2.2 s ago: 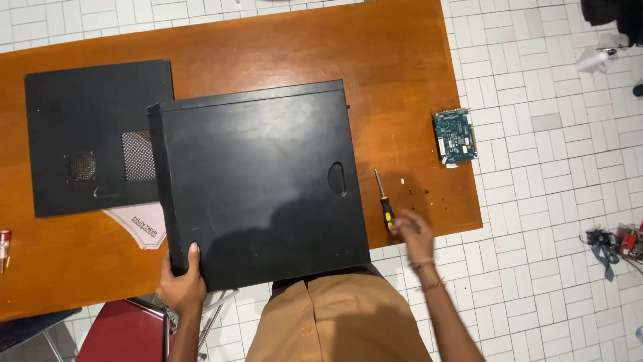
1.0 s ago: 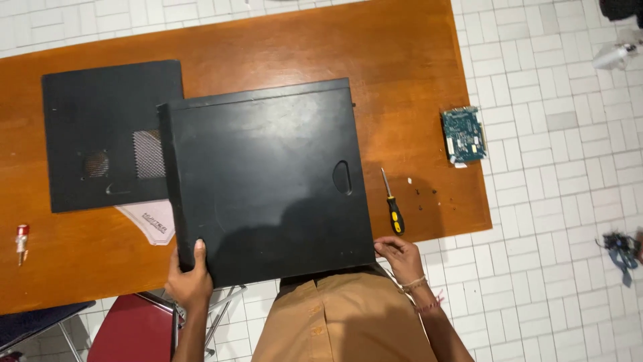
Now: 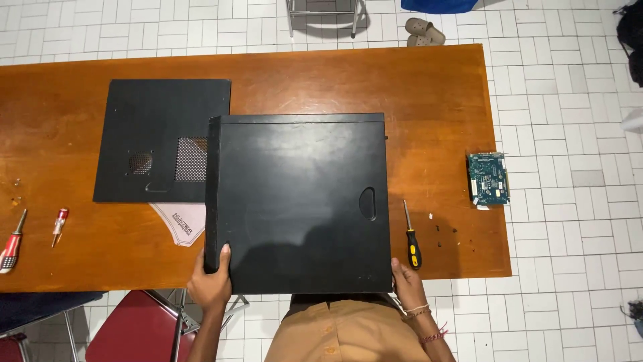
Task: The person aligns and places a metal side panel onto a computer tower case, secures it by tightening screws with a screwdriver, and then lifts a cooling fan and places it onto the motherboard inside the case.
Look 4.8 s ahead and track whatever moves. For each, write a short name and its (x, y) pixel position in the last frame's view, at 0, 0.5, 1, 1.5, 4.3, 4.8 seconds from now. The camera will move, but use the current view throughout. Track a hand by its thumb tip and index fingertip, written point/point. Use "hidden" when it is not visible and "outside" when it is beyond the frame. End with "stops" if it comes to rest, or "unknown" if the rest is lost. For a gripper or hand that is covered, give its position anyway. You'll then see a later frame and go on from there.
right hand: (394, 259)/(396, 281) (390, 267)/(394, 272) (393, 275)/(392, 275) (393, 263)/(403, 284) unknown

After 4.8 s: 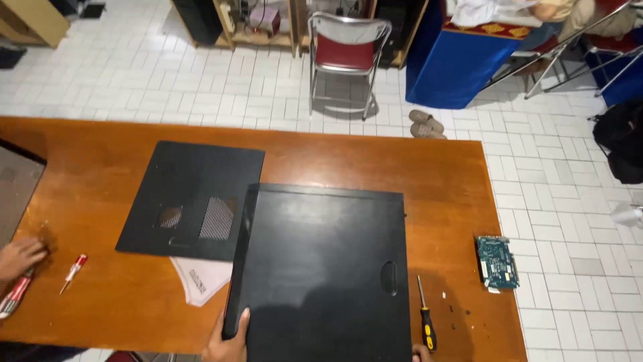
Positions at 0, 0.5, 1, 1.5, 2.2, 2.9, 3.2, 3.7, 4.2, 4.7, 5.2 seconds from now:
black and yellow screwdriver: (425, 316) (425, 316) (425, 316) (425, 316) (425, 316) (431, 310) (450, 259) (444, 242) (446, 239) stops
left hand: (247, 311)/(226, 311) (249, 314)/(228, 313) (249, 313)/(231, 308) (250, 311)/(235, 304) (245, 307)/(240, 304) (243, 316)/(235, 310) (242, 315)/(236, 315) stops

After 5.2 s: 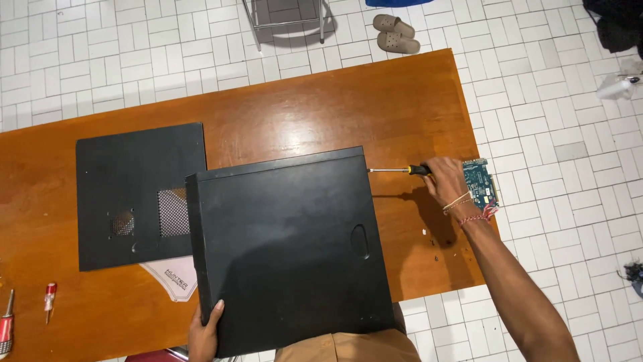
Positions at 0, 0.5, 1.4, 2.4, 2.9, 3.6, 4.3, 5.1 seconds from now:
black and yellow screwdriver: (411, 170) (407, 174) (412, 163) (413, 169) (409, 164) (409, 172) (410, 172) (465, 287)
left hand: (220, 301)/(215, 297) (218, 311)/(212, 307) (299, 158)/(283, 163) (298, 155)/(284, 163) (297, 154)/(282, 162) (295, 155)/(281, 164) (296, 156)/(281, 164) (332, 216)/(337, 204)
right hand: (425, 176)/(423, 167) (408, 175)/(422, 169) (421, 167)/(421, 155) (424, 180)/(431, 166) (420, 168)/(419, 160) (425, 182)/(425, 168) (421, 162)/(424, 175) (473, 293)/(475, 273)

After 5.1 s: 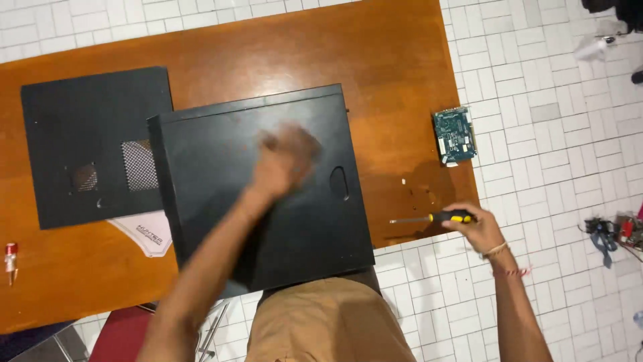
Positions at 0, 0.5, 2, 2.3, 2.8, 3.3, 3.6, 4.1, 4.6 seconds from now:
black and yellow screwdriver: (435, 217) (413, 241) (412, 245) (410, 242) (415, 237) (417, 238) (415, 233) (415, 235) (415, 239)
left hand: (307, 154)/(312, 140) (364, 269)/(372, 241) (360, 260)/(369, 235) (360, 260)/(370, 235) (361, 259)/(370, 235) (361, 258)/(370, 234) stops
right hand: (442, 225)/(445, 207) (421, 248)/(424, 232) (420, 254)/(417, 243) (418, 252)/(417, 236) (422, 244)/(429, 233) (425, 242)/(428, 230) (423, 239)/(420, 227) (423, 233)/(419, 235) (425, 238)/(421, 234)

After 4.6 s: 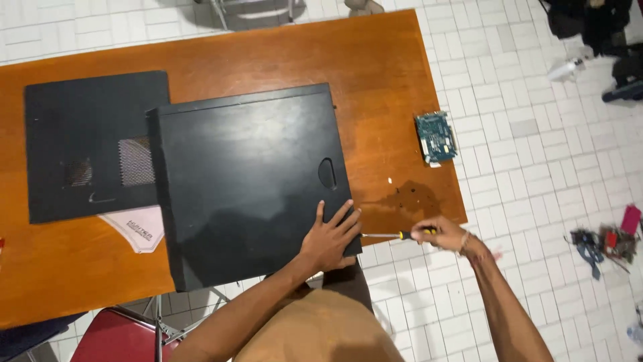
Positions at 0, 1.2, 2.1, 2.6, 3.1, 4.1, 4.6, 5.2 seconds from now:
black computer tower case: (254, 185) (254, 185) (254, 185) (254, 185) (266, 190) (295, 192) (311, 172) (318, 171)
black and yellow screwdriver: (403, 235) (423, 244) (398, 139) (383, 127) stops
left hand: (352, 257)/(359, 225) (356, 256)/(362, 219) (202, 212)/(150, 222) (202, 214)/(193, 220) (202, 215)/(195, 220) (228, 227)/(234, 231) (256, 222)/(265, 223) (257, 219)/(266, 231)
right hand: (413, 236)/(410, 233) (419, 233)/(413, 233) (400, 167)/(413, 160) (344, 191)/(344, 189) (343, 191)/(342, 195) (390, 164)/(392, 188) (416, 137)/(415, 148) (420, 142)/(421, 152)

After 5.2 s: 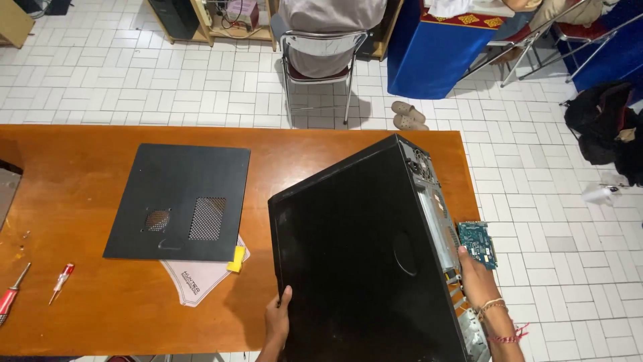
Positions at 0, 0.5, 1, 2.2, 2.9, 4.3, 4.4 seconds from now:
black computer tower case: (372, 259) (389, 252) (380, 252) (382, 277) (291, 277) (359, 250) (361, 243)
left hand: (289, 289)/(294, 302) (299, 288)/(304, 294) (306, 281)/(312, 304) (341, 272)/(311, 207) (192, 292)/(182, 267) (274, 256)/(282, 260) (273, 258)/(280, 263)
right hand: (462, 245)/(459, 254) (461, 233)/(473, 268) (421, 230)/(443, 257) (430, 278)/(419, 286) (353, 285)/(352, 282) (424, 275)/(441, 285) (428, 271)/(444, 281)

